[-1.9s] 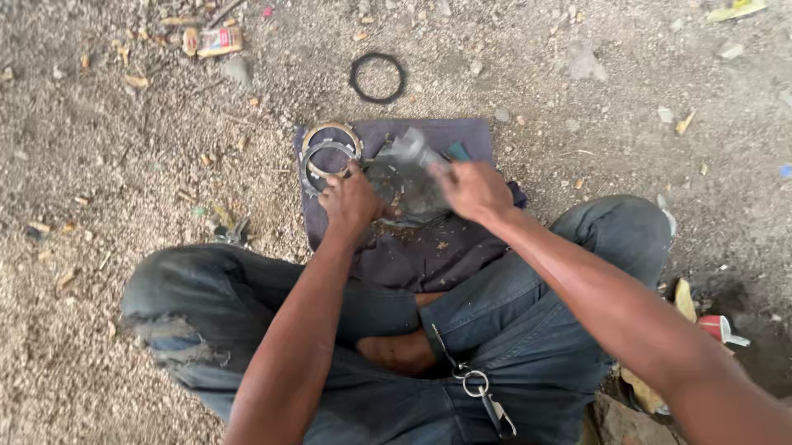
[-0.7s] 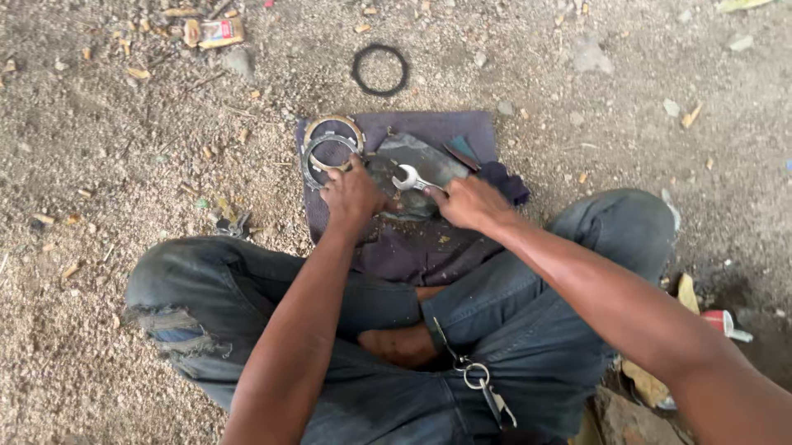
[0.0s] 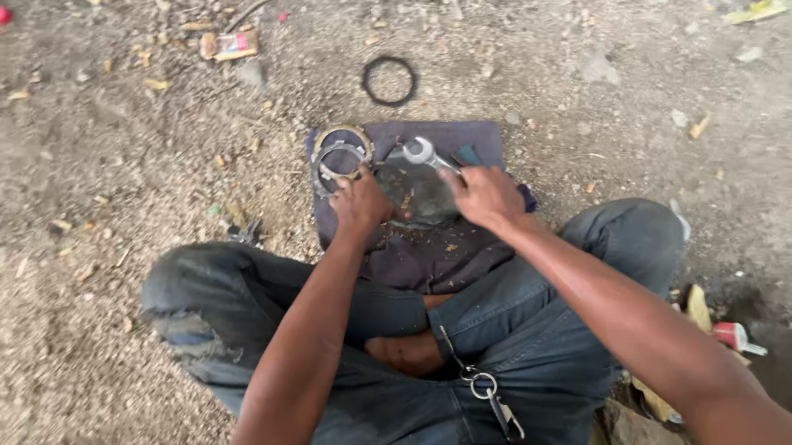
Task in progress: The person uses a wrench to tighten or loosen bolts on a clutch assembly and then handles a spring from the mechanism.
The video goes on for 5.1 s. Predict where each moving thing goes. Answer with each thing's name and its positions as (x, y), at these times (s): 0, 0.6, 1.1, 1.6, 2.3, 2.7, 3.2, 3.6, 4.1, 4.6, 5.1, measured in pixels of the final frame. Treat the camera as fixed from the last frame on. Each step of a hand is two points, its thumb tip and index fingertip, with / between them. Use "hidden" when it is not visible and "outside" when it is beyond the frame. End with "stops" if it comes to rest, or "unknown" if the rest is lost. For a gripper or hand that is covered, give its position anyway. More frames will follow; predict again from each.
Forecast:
silver open-end wrench: (455, 177) (450, 200) (452, 187) (448, 192) (449, 191) (455, 195) (445, 194) (444, 197) (448, 202) stops
right hand: (443, 176)/(464, 200) (437, 201)/(462, 209) (442, 184)/(471, 213) (434, 187)/(454, 204) (438, 187)/(458, 203) (440, 193)/(461, 204) (436, 199)/(454, 209) (438, 198)/(447, 213) (437, 205)/(455, 219) (440, 204)/(451, 212) (437, 205)/(459, 216)

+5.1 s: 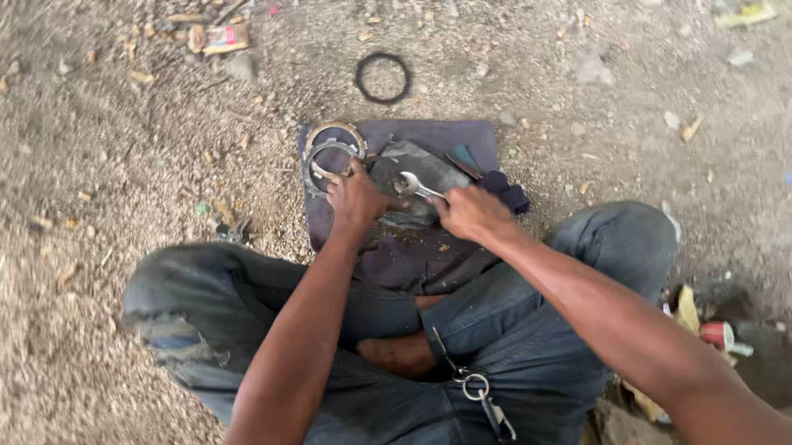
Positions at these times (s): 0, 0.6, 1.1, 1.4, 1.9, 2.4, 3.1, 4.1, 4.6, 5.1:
silver open-end wrench: (443, 199) (447, 179) (447, 177) (444, 184) (446, 178) (447, 177) (446, 198) (446, 184) (450, 194) (450, 194)
dark clutch plate ring with worn lining: (379, 187) (377, 188) (376, 187) (377, 187) (376, 188) (379, 189) (380, 189) (381, 165) (377, 163) (397, 172)
small dark purple rag: (506, 193) (506, 193) (506, 193) (506, 193) (506, 193) (506, 193) (506, 193) (506, 193) (501, 163) (438, 172)
left hand: (408, 208)/(348, 158) (405, 212)/(346, 160) (404, 211)/(344, 157) (403, 211)/(346, 159) (404, 213)/(347, 159) (407, 214)/(350, 162) (407, 213)/(348, 161) (358, 132)/(365, 142) (352, 134)/(368, 138) (371, 147)/(386, 150)
right hand: (430, 202)/(452, 214) (438, 181)/(451, 195) (435, 177)/(451, 196) (433, 187)/(450, 206) (433, 179)/(450, 205) (436, 176)/(448, 198) (428, 197)/(447, 209) (446, 183)/(449, 182) (495, 178)/(496, 163) (414, 188)/(424, 146)

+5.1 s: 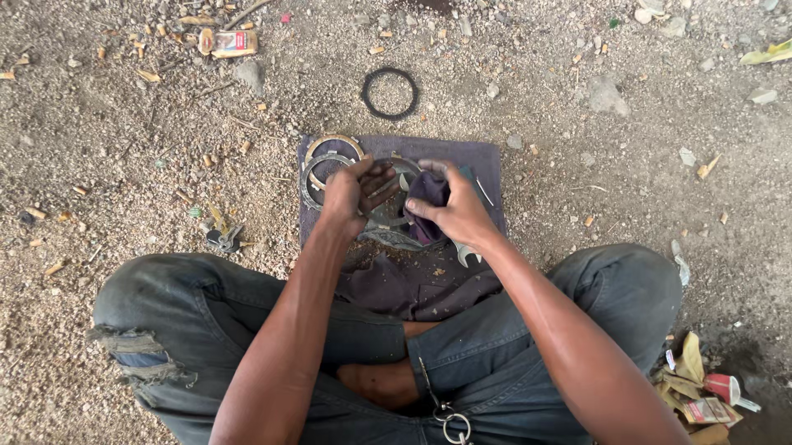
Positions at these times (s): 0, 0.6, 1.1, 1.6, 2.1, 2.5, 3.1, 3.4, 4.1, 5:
silver open-end wrench: (438, 219) (438, 219) (438, 219) (438, 219) (438, 219) (438, 219) (438, 219) (438, 219) (442, 214) (438, 202)
dark clutch plate ring with worn lining: (391, 189) (398, 185) (383, 181) (378, 182) (385, 186) (392, 189) (377, 185) (377, 185) (375, 192) (373, 192)
small dark purple rag: (426, 201) (430, 215) (417, 219) (416, 219) (421, 218) (423, 215) (462, 194) (529, 188) stops
left hand: (366, 161)/(381, 165) (362, 173)/(401, 131) (367, 173)/(382, 130) (357, 175)/(375, 132) (362, 176)/(385, 136) (373, 178)/(392, 143) (358, 170)/(377, 140) (352, 162)/(377, 144) (359, 168)/(340, 180) (363, 168)/(336, 183)
right hand: (406, 208)/(421, 164) (416, 192)/(418, 175) (403, 202)/(403, 189) (404, 198)/(408, 193) (413, 191)/(421, 184) (417, 182)/(434, 175) (446, 173)/(462, 170) (448, 218)/(464, 191) (460, 240)/(465, 192) (436, 203)/(443, 214)

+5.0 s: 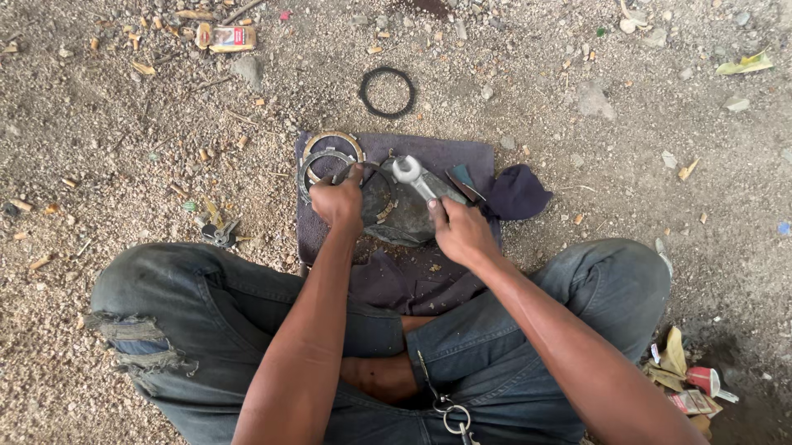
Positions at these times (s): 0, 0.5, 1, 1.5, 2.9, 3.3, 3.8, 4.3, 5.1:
silver open-end wrench: (434, 203) (435, 209) (434, 213) (440, 193) (445, 187) (445, 190) (437, 206) (443, 188) (433, 212)
right hand: (432, 204)/(437, 216) (431, 220)/(429, 221) (431, 215)/(439, 226) (434, 200)/(441, 219) (440, 187)/(441, 208) (435, 186)/(438, 192) (427, 207)/(441, 220) (439, 186)/(435, 201) (415, 209)/(425, 221)

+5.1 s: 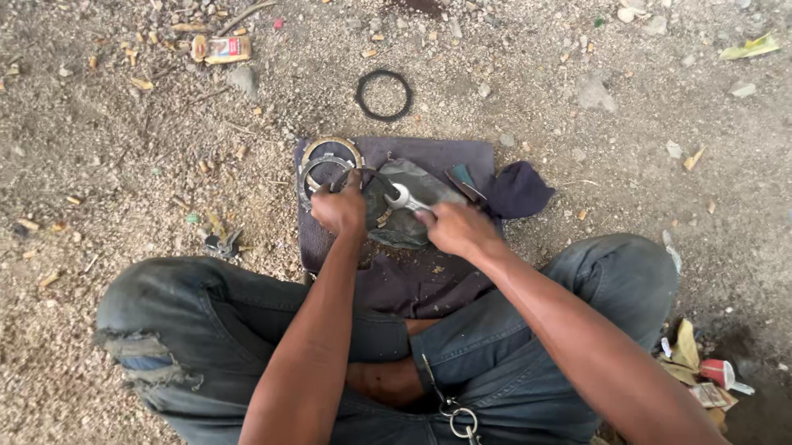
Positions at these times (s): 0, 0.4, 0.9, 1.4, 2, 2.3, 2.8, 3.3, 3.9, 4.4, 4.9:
silver open-end wrench: (432, 213) (432, 210) (434, 198) (448, 162) (435, 192) (436, 196) (440, 172) (438, 196) (445, 163) (438, 197) (440, 195)
left hand: (356, 174)/(331, 189) (355, 172)/(327, 190) (358, 173)/(336, 188) (357, 172)/(332, 187) (360, 172)/(334, 188) (360, 173)/(333, 188) (357, 174)/(336, 189) (359, 175)/(339, 189) (357, 176)/(330, 192) (358, 174)/(329, 191) (389, 221)/(330, 177)
right hand: (414, 210)/(426, 222) (415, 212)/(434, 218) (428, 205)/(442, 214) (431, 157)/(445, 181) (422, 197)/(439, 202) (421, 205)/(445, 208) (421, 174)/(438, 193) (417, 202)/(437, 206) (424, 159)/(440, 183) (417, 206)/(448, 215) (418, 203)/(440, 203)

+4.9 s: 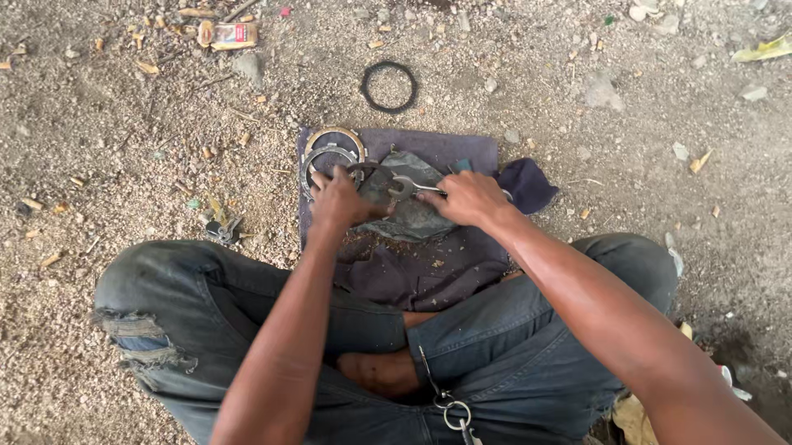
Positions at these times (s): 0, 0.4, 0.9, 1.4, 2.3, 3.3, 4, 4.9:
left hand: (390, 215)/(333, 168) (391, 225)/(352, 156) (385, 224)/(352, 161) (386, 227)/(351, 157) (389, 227)/(353, 157) (385, 226)/(352, 157) (391, 226)/(358, 159) (389, 225)/(357, 162)
right hand: (420, 198)/(441, 199) (428, 179)/(447, 192) (419, 200)/(433, 211) (423, 209)/(430, 209) (418, 213)/(432, 213) (418, 200)/(428, 207) (420, 188)/(442, 208) (419, 194)/(437, 211)

